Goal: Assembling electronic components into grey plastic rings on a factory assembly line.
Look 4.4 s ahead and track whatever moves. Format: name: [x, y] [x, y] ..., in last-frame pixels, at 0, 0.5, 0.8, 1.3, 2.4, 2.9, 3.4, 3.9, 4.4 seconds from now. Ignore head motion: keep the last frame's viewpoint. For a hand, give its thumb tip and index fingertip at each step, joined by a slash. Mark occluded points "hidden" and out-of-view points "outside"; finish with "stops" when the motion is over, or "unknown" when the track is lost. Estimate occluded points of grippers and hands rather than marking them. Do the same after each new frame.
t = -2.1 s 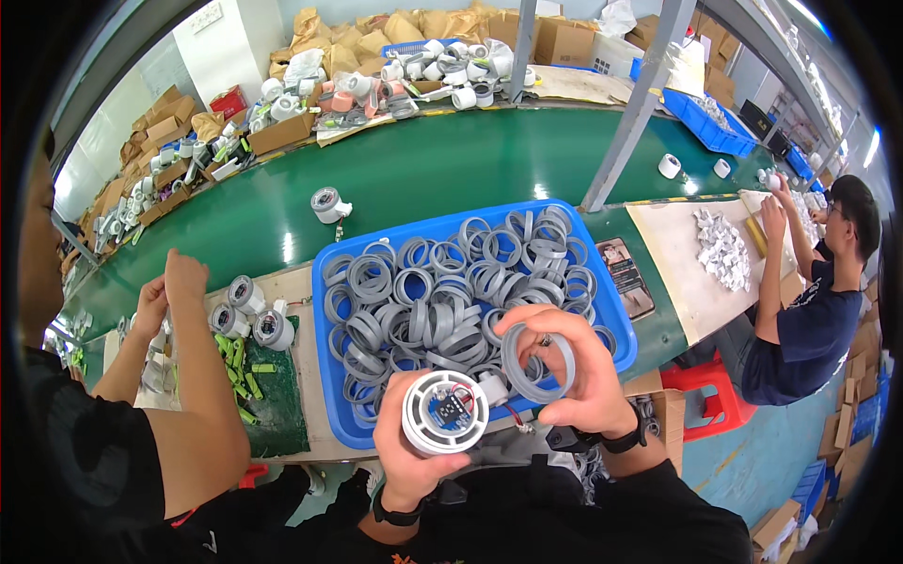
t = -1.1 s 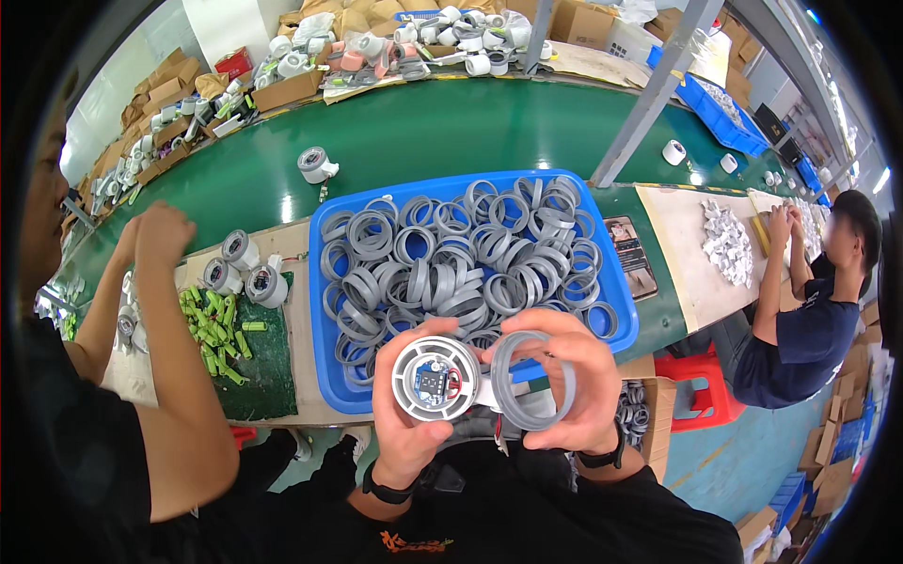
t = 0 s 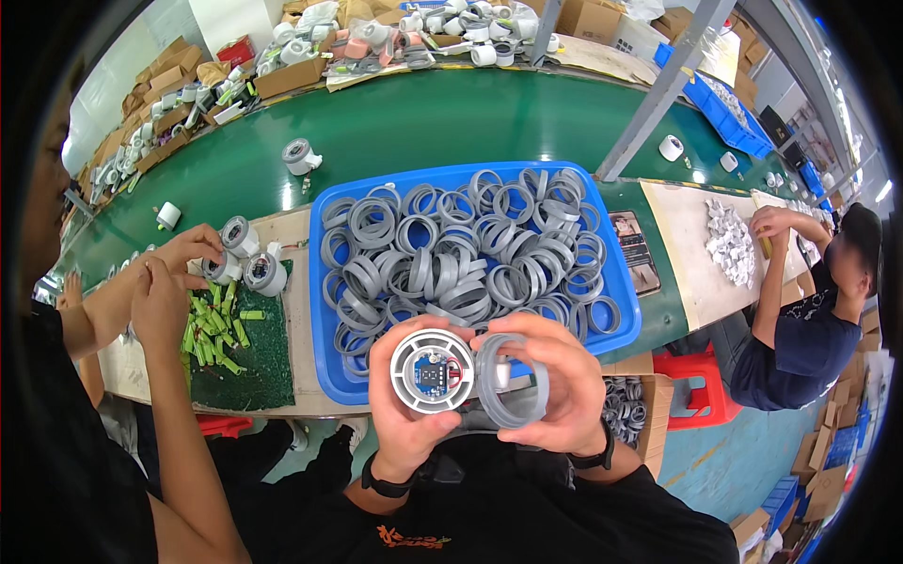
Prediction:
white fan housing with circuit board: [432, 371] [450, 361] [475, 391] [437, 391] [448, 428] [369, 378] [271, 325] stops
grey plastic ring: [511, 379] [466, 363] [487, 391] [460, 407] hidden [366, 367] [264, 322] stops
grey plastic ring: hidden hidden hidden hidden hidden hidden hidden [361, 308] [395, 330]
left hand: [463, 423]/[414, 320] [473, 366]/[450, 317] [504, 395]/[488, 339] [406, 368]/[437, 349] [465, 429]/[460, 382] [399, 393]/[337, 359] [285, 354]/[256, 334] [387, 366]/[384, 320] [396, 368]/[390, 360]
right hand: [490, 436]/[512, 342] [467, 393]/[455, 316] [473, 342]/[447, 321] [434, 415]/[428, 389] [461, 422]/[437, 343] [483, 439]/[465, 310] [528, 366]/[519, 321] [484, 391]/[472, 363] [478, 386]/[467, 336]

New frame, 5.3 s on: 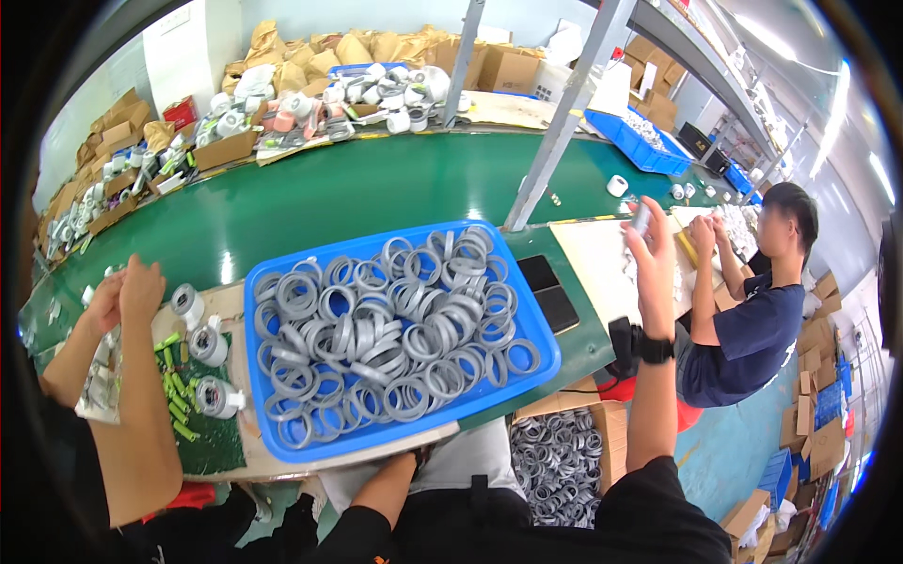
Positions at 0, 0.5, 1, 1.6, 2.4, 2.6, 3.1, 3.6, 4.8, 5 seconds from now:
white fan housing with circuit board: hidden [526, 194] [623, 204] [406, 376] [383, 365] [381, 362] [378, 355] [374, 353] [415, 337] [412, 311]
grey plastic ring: [639, 221] [534, 190] [637, 200] [467, 341] [442, 316] [446, 313] [435, 319] [401, 336] [421, 328] [417, 305]
left hand: [446, 394]/[450, 385] [113, 307]/[119, 305] [429, 432]/[429, 417] [438, 393]/[380, 332] [403, 383]/[368, 313] [403, 377]/[367, 313] [387, 363]/[359, 305] [422, 373]/[353, 300] [421, 353]/[421, 291] [416, 329]/[416, 275]
right hand: [626, 231]/[641, 199] [529, 202]/[528, 178] [621, 201]/[639, 189] [448, 399]/[433, 296] [441, 376]/[437, 283] [442, 383]/[448, 279] [440, 379]/[439, 292] [404, 383]/[399, 333] [415, 279]/[388, 281] [413, 260]/[389, 262]

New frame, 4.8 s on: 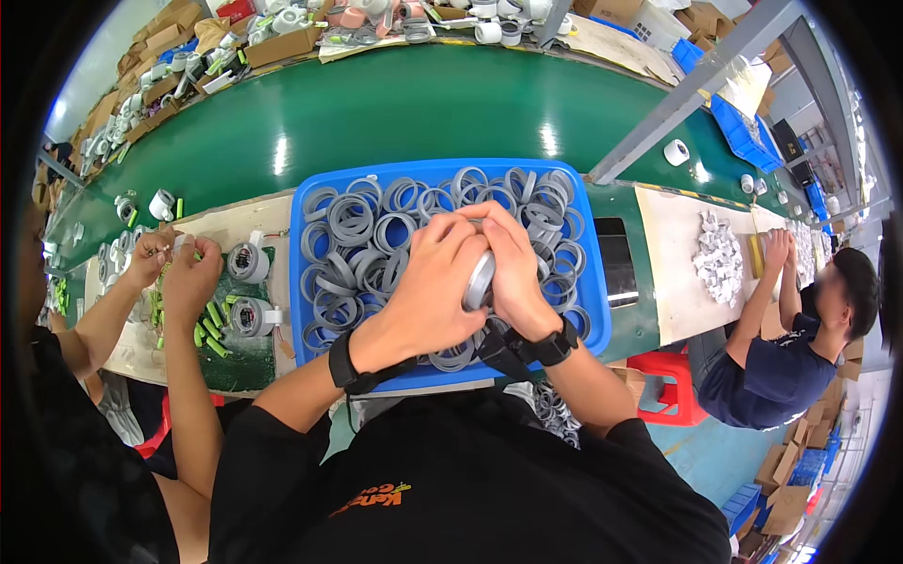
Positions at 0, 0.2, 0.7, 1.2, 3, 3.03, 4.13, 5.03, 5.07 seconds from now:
white fan housing with circuit board: [471, 282] [474, 252] [504, 343] [417, 299] [403, 299] [404, 298] [445, 328] [471, 120] [466, 118]
grey plastic ring: [481, 281] [483, 255] [540, 352] [548, 306] [495, 306] [495, 305] [476, 337] hidden hidden
left hand: [475, 306]/[492, 245] [475, 278]/[488, 222] [485, 367]/[527, 298] [455, 362]/[414, 252] [447, 361]/[389, 250] [448, 360]/[389, 250] [418, 271]/[456, 245] [393, 290]/[387, 265] [394, 292]/[388, 271]
right hand: [486, 223]/[455, 220] [487, 200]/[459, 198] [575, 251]/[489, 214] [536, 382]/[543, 245] [462, 383]/[491, 303] [461, 383]/[485, 306] [424, 354]/[420, 263] [460, 117]/[456, 95] [452, 118]/[446, 93]

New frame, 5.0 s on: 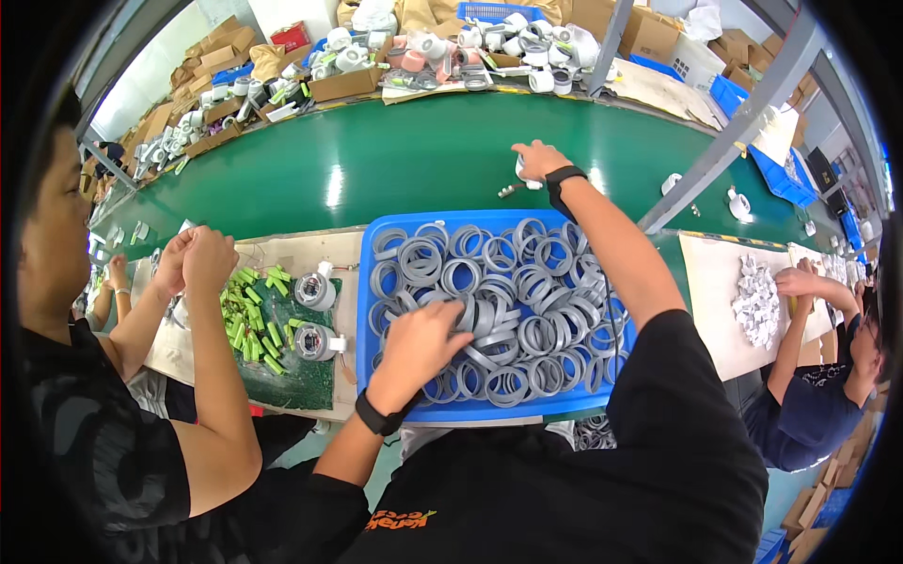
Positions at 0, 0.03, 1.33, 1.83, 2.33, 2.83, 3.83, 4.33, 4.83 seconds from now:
white fan housing with circuit board: [528, 169] [523, 168] [417, 162] stops
white fan housing with circuit board: [672, 183] [672, 183] [672, 183] [672, 183] [672, 183] [619, 228] [485, 331] [497, 339] [479, 335]
grey plastic ring: hidden hidden [542, 372] [549, 382] [546, 366] [559, 357] [587, 338] [583, 354] [507, 332]
left hand: [457, 329]/[453, 307] [458, 331]/[453, 312] [535, 399]/[553, 350] [531, 401]/[554, 357] [532, 379]/[547, 358] [492, 364]/[482, 310] [512, 383]/[469, 286] [511, 389]/[479, 289] [513, 345]/[488, 292]
right hand: [518, 167]/[514, 145] [511, 168]/[505, 144] [553, 431]/[504, 319] [568, 439]/[506, 336] [551, 412]/[513, 324] [620, 158]/[620, 151] [562, 406]/[569, 282] [555, 421]/[584, 319] [506, 377]/[510, 321]

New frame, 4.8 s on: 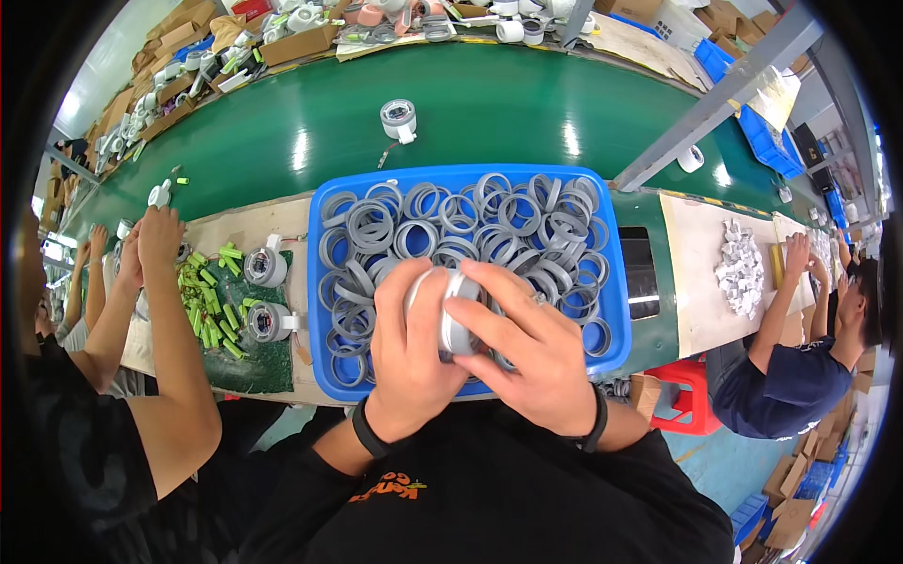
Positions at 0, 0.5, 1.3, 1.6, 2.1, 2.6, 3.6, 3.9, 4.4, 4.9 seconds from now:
white fan housing with circuit board: [435, 313] [462, 335] [494, 114] stops
grey plastic ring: [463, 313] [472, 337] [494, 108] stops
white fan housing with circuit board: [690, 158] [690, 158] [690, 158] [690, 158] [690, 158] [631, 204] [428, 346] [433, 346] [415, 341] [443, 332]
grey plastic ring: hidden hidden hidden [407, 306] hidden hidden [543, 327] [524, 335] [492, 364] [455, 339]
left hand: [476, 322]/[442, 265] [479, 347]/[475, 287] [432, 346]/[436, 324] [398, 307]/[382, 277] [373, 305]/[362, 272] [426, 312]/[420, 289] [450, 405]/[422, 301] [457, 405]/[420, 296] [435, 401]/[404, 283] [456, 357]/[453, 299]
right hand: [468, 361]/[466, 301] [464, 296]/[441, 250] [458, 173]/[433, 138] [438, 316]/[396, 281] [664, 234]/[677, 235] [661, 156]/[670, 148] [584, 369]/[523, 262] [547, 403]/[522, 257] [473, 424]/[504, 330] [455, 332]/[444, 278]

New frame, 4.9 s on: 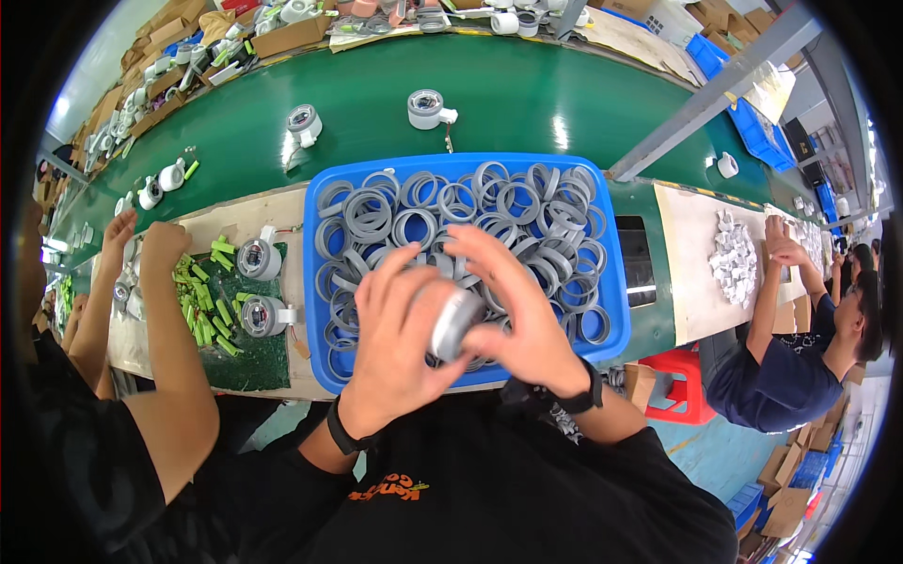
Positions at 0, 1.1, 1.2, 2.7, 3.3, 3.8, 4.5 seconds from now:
white fan housing with circuit board: [446, 320] [494, 99] stops
grey plastic ring: [460, 326] [495, 92] stops
white fan housing with circuit board: [727, 165] [727, 165] [727, 165] [727, 165] [727, 165] [710, 171] [609, 373]
grey plastic ring: hidden hidden [456, 244] [495, 354] [688, 214] [670, 253] [605, 361]
left hand: [458, 346]/[456, 286] [427, 335]/[423, 291] [434, 336]/[432, 291] [496, 385]/[529, 333] [456, 348]/[463, 284] [447, 320]/[455, 280] [476, 319]/[470, 284]
right hand: [459, 319]/[447, 264] [461, 206]/[461, 189] [465, 243]/[471, 228] [532, 411]/[459, 301] [680, 234]/[679, 197] [709, 164]/[719, 155] [606, 389]/[577, 319]

